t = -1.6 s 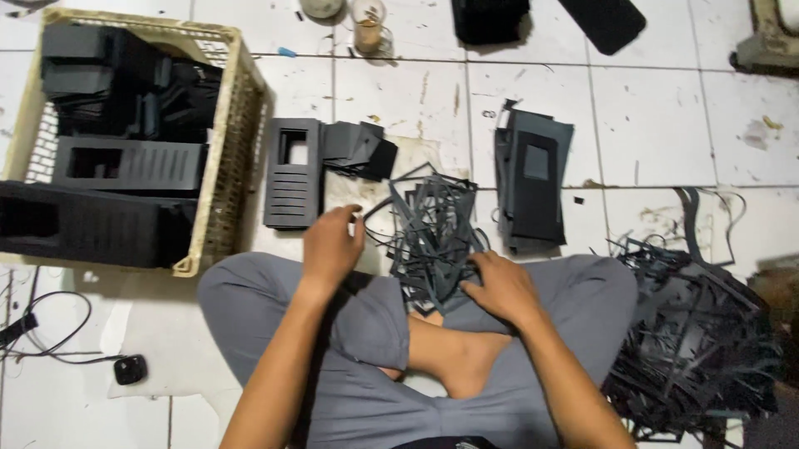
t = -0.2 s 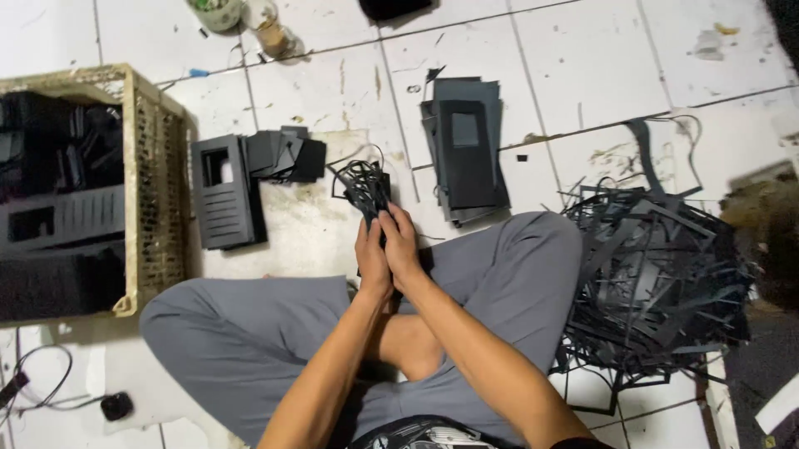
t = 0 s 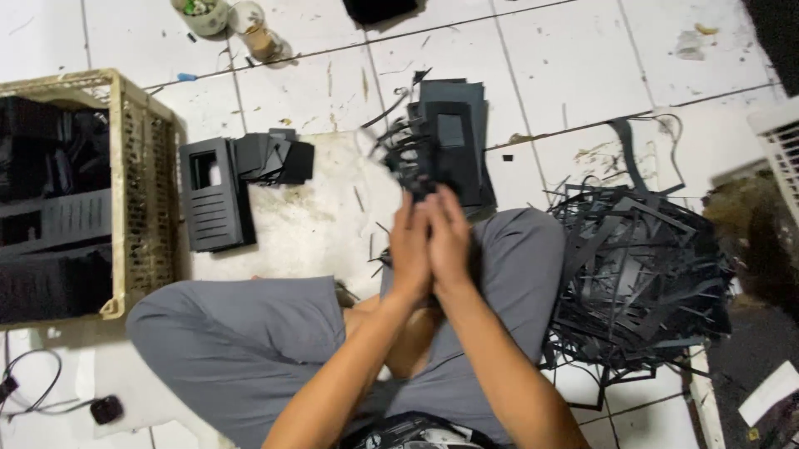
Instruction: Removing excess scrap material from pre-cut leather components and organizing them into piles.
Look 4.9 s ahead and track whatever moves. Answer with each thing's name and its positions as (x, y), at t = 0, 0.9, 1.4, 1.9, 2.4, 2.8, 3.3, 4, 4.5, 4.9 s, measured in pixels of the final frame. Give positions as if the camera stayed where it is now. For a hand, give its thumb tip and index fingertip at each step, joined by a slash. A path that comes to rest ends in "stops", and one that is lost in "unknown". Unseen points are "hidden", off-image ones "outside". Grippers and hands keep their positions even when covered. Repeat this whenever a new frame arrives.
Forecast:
tangled bundle of black leather scrap strips: (415, 168) (672, 282) hidden hidden hidden hidden hidden hidden hidden hidden
left hand: (435, 213)/(424, 197) (658, 291)/(667, 264) (534, 301)/(550, 285) (367, 289)/(368, 238) (346, 297)/(343, 276) (347, 281)/(345, 280) (350, 246)/(352, 236) (340, 255)/(359, 221) (326, 250)/(332, 222) (340, 258)/(348, 241)
right hand: (429, 203)/(438, 188) (692, 295)/(714, 275) (721, 318)/(720, 312) (386, 257)/(394, 223) (390, 264)/(399, 247) (388, 261)/(404, 248) (378, 253)/(384, 253) (369, 248)/(365, 237) (368, 231)/(351, 213) (375, 224)/(350, 207)

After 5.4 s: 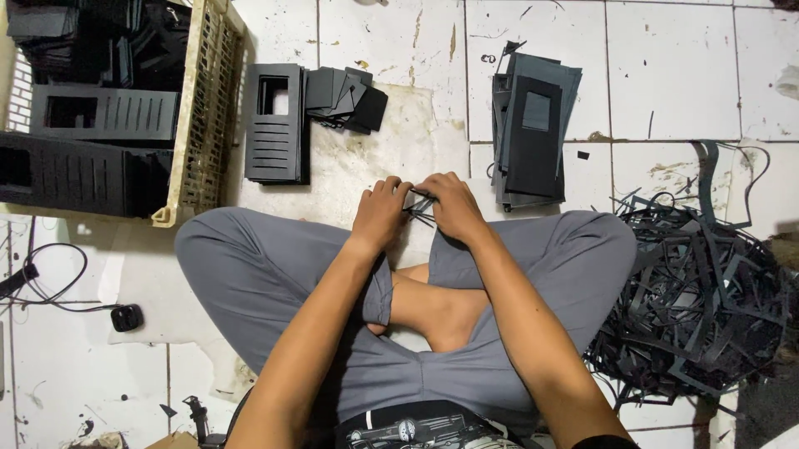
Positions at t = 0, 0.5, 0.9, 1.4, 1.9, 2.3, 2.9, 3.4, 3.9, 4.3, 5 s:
small bunch of thin leather slivers: (418, 207) (418, 209) (414, 208) (538, 226) hidden hidden hidden hidden hidden hidden hidden
black slotted leather panel with window: (534, 136) (534, 136) (534, 136) (534, 136) (534, 136) (534, 136) (536, 138) (536, 141) (442, 184) (431, 188) (422, 180)
left hand: (402, 215)/(409, 188) (407, 215)/(410, 200) (403, 210)/(410, 203) (559, 229)/(564, 221) (755, 286)/(769, 273) (574, 275)/(590, 254) (455, 225)/(445, 218) (435, 201)/(439, 196) (423, 181)/(432, 186) (434, 195)/(433, 195) (419, 180)/(419, 184)
right hand: (440, 204)/(418, 192) (426, 227)/(425, 199) (425, 217)/(428, 218) (567, 244)/(563, 239) outside (643, 293)/(652, 279) (532, 164)/(576, 151) (529, 165)/(572, 150) (461, 198)/(470, 184) (439, 202)/(444, 204) (439, 202)/(439, 197)

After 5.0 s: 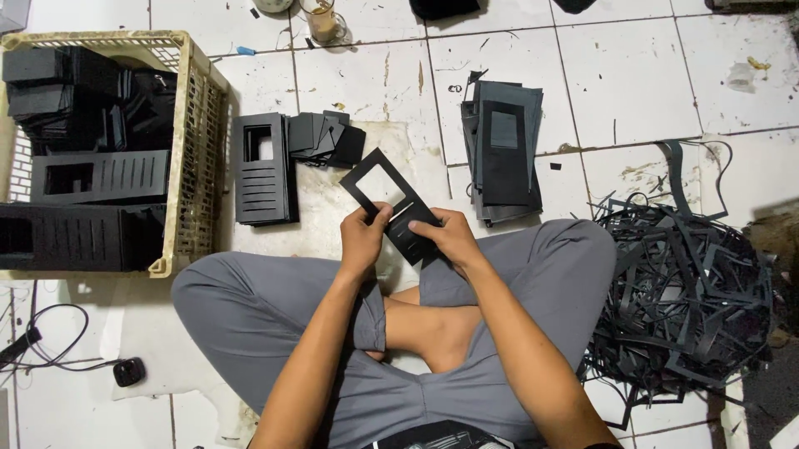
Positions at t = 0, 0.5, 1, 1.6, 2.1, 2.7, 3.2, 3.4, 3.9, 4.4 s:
left hand: (389, 208)/(390, 212) (406, 219)/(403, 217) (402, 215)/(400, 214) (405, 221)/(399, 230) (408, 221)/(408, 223) (410, 214)/(398, 229) (404, 215)/(401, 215) (397, 210)/(393, 214) (404, 219)/(402, 216) (403, 215)/(397, 218)

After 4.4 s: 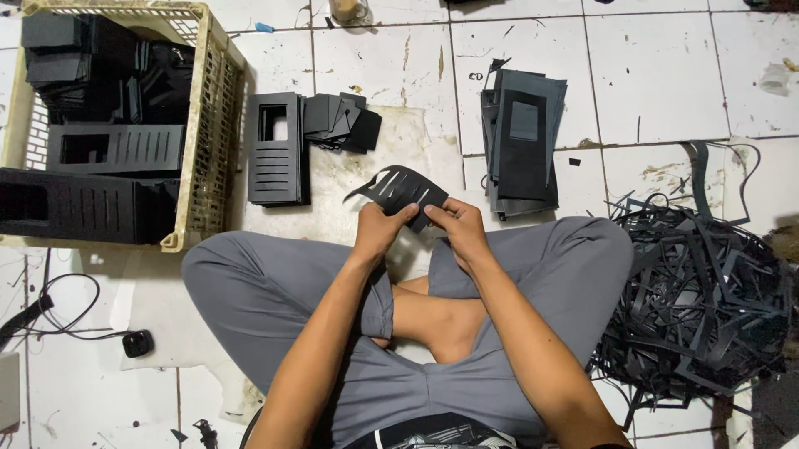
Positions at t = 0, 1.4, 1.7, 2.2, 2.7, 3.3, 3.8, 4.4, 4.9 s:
left hand: (418, 206)/(411, 209) (395, 193)/(404, 193) (407, 205)/(404, 192) (403, 204)/(403, 200) (403, 207)/(398, 189) (410, 210)/(402, 188) (398, 200)/(396, 189) (416, 214)/(406, 188) (396, 197)/(395, 188)
right hand: (429, 211)/(429, 212) (425, 199)/(417, 194) (423, 201)/(430, 176) (406, 218)/(408, 218) (441, 204)/(440, 195) (424, 205)/(422, 201) (436, 230)/(434, 233) (428, 206)/(428, 203) (448, 226)/(450, 232)

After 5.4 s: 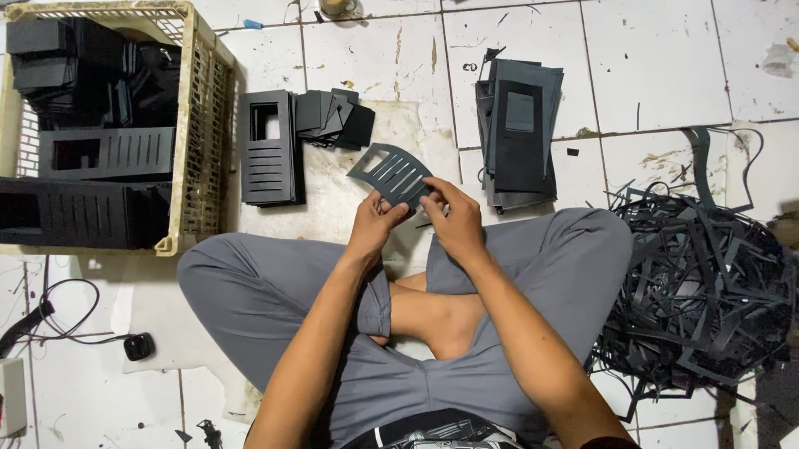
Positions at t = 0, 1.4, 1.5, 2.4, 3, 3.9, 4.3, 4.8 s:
black slotted leather panel with window: (395, 176) (416, 193) (414, 186) (266, 150) stops
left hand: (408, 207)/(399, 183) (399, 204)/(413, 198) (382, 195)/(387, 186) (229, 164)/(229, 155) (223, 178)/(225, 170) (439, 208)/(448, 204) (428, 205)/(435, 201) (425, 202)/(434, 199)
right hand: (424, 201)/(424, 181) (425, 188)/(427, 182) (431, 193)/(424, 180) (289, 167)/(289, 147) (292, 179)/(289, 167) (512, 185)/(546, 162) (511, 168)/(540, 163) (508, 166)/(535, 159)

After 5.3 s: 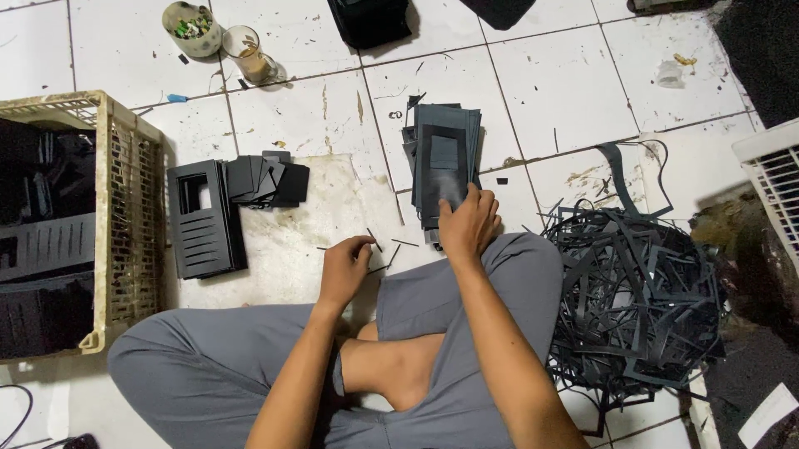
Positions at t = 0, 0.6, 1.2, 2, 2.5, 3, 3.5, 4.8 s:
black slotted leather panel with window: (443, 175) (373, 252) (339, 255) (350, 256) (349, 257) (357, 262) (353, 258) (355, 252)
left hand: (365, 248)/(374, 243) (321, 236)/(347, 255) (343, 265)/(343, 259) (341, 253)/(338, 254) (341, 252)/(339, 252) (345, 253)/(344, 253) (343, 249)/(346, 253) (349, 250)/(344, 263)
right hand: (444, 202)/(470, 188) (382, 251)/(382, 243) (350, 266)/(352, 264) (354, 260)/(354, 255) (347, 259)/(352, 261) (345, 263)/(354, 266) stops

